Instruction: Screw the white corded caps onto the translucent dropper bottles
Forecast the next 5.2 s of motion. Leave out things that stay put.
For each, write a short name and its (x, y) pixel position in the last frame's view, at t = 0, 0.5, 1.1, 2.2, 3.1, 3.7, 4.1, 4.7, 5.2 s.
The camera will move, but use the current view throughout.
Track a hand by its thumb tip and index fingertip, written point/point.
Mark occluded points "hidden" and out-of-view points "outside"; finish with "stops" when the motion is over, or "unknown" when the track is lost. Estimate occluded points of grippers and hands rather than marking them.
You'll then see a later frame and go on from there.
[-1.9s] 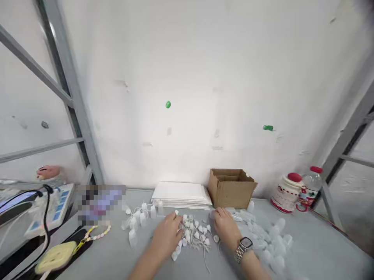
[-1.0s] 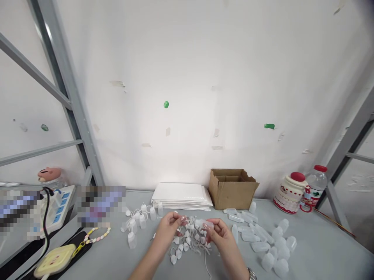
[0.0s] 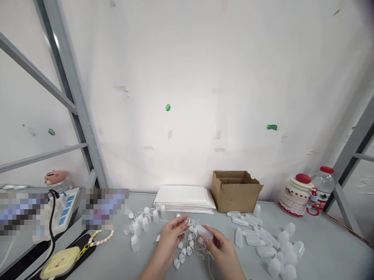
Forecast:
translucent dropper bottle: (204, 232) (200, 236) (202, 236) (203, 235) (203, 236) (203, 241) (203, 244) (201, 244) (198, 243)
white corded cap: (189, 222) (192, 225) (195, 225) (197, 226) (198, 227) (198, 230) (199, 233) (197, 233) (196, 232)
left hand: (189, 221)/(187, 216) (192, 221)/(190, 223) (194, 224)/(192, 225) (196, 227)/(202, 223) (198, 229)/(204, 221) (198, 235)/(204, 229) (199, 231)/(206, 228) (197, 236)/(206, 232) (195, 232)/(205, 225)
right hand: (204, 237)/(201, 227) (201, 240)/(198, 231) (202, 240)/(200, 233) (201, 242)/(200, 238) (201, 244)/(202, 239) (203, 245)/(201, 242) (203, 246)/(201, 242) (198, 250)/(198, 253) (195, 248)/(193, 243)

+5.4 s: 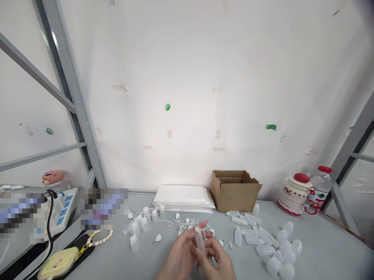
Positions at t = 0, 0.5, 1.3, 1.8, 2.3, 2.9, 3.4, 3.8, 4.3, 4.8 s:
left hand: (196, 231)/(206, 221) (194, 229)/(204, 223) (196, 233)/(205, 226) (196, 232)/(208, 224) (194, 221)/(209, 228) (195, 230)/(206, 224) (196, 230)/(204, 226) (196, 230)/(203, 227) (195, 232)/(199, 228) (205, 235)/(205, 229)
right hand: (196, 246)/(196, 244) (203, 245)/(200, 246) (197, 247)/(197, 246) (198, 244)/(204, 254) (199, 243)/(200, 249) (200, 245)/(196, 255) (202, 245)/(196, 255) (204, 243)/(197, 253) (205, 245)/(198, 255) (201, 243)/(204, 245)

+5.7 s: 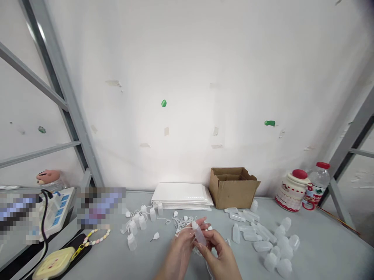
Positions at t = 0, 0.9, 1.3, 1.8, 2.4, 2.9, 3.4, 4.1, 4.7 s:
translucent dropper bottle: (199, 234) (198, 236) (199, 235) (197, 236) (198, 236) (198, 237) (207, 226) (203, 231) (196, 244)
white corded cap: (193, 224) (194, 225) (194, 224) (194, 226) (194, 226) (193, 227) (176, 218) hidden hidden
white corded cap: (157, 236) (157, 236) (157, 236) (157, 236) (157, 236) (157, 236) hidden hidden (177, 221)
left hand: (195, 229)/(203, 219) (191, 228)/(204, 220) (192, 227)/(204, 219) (196, 229)/(204, 220) (192, 227)/(206, 222) (198, 238)/(203, 230) (180, 216)/(179, 217) (155, 234)/(161, 234) (182, 223)/(182, 218)
right hand: (197, 242)/(197, 240) (196, 243)/(196, 242) (197, 243)/(197, 241) (196, 244)/(191, 241) (196, 243)/(194, 243) (196, 243)/(194, 234) (204, 234)/(202, 234) (201, 236)/(203, 237) (202, 241)/(194, 247)

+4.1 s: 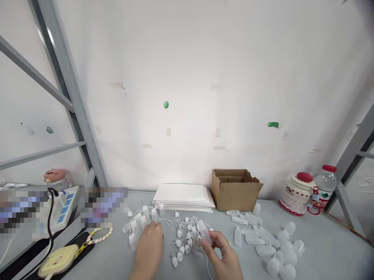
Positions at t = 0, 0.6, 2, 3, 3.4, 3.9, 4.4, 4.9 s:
translucent dropper bottle: (204, 233) (197, 246) (198, 240) (199, 240) (198, 243) (198, 241) stops
white corded cap: hidden (178, 222) (189, 233) stops
left hand: (156, 235)/(162, 235) (183, 224)/(183, 219) (190, 228)/(189, 230) (191, 226)/(187, 241) (191, 228)/(189, 237) (192, 227)/(186, 241) (191, 227)/(185, 241) (190, 226)/(185, 244)
right hand: (202, 238)/(204, 239) (203, 243)/(195, 249) (200, 242)/(198, 245) (204, 246)/(200, 237) (201, 249)/(198, 240) (200, 244)/(198, 242) (206, 247)/(197, 240) (204, 237)/(199, 241)

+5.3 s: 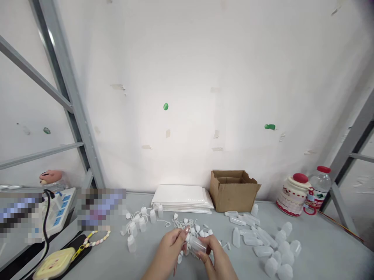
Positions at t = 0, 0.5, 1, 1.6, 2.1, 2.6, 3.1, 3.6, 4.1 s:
translucent dropper bottle: (197, 244) (198, 243) (197, 241) (198, 240) (199, 242) (204, 231) (201, 238) (200, 239) (202, 241)
white corded cap: (188, 237) (190, 237) (189, 235) (190, 233) (192, 236) (199, 227) (194, 233) (194, 234) (192, 237)
left hand: (190, 226)/(187, 246) (192, 228)/(189, 243) (189, 227)/(187, 246) (189, 226)/(186, 243) (192, 230)/(188, 246) (185, 223)/(183, 243) (180, 220)/(186, 219) (181, 223)/(184, 221) (187, 223)/(187, 228)
right hand: (199, 246)/(198, 246) (202, 238)/(199, 253) (202, 234)/(202, 253) (198, 244)/(198, 242) (199, 241)/(197, 242) (209, 229)/(208, 242) (205, 234)/(202, 244) (205, 236)/(200, 243) (201, 244)/(199, 243)

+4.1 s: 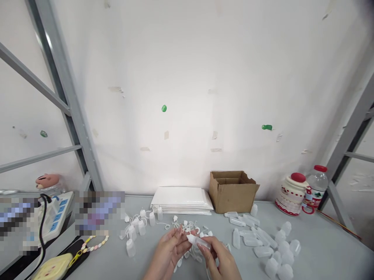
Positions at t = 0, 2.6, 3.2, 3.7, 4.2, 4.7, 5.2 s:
translucent dropper bottle: (202, 243) (199, 243) (168, 225) hidden hidden hidden (153, 230)
white corded cap: (192, 239) (194, 240) (171, 221) hidden hidden hidden (152, 221)
left hand: (186, 225)/(187, 230) (189, 233)/(189, 231) (175, 224)/(172, 215) (154, 227)/(157, 215) (158, 224)/(154, 214) (174, 225)/(168, 206) (183, 236)/(181, 218)
right hand: (201, 246)/(198, 245) (202, 245)/(196, 251) (205, 241)/(199, 234) (203, 242)/(199, 233) (202, 243)/(198, 234) (233, 223)/(229, 205) (236, 225)/(235, 222)

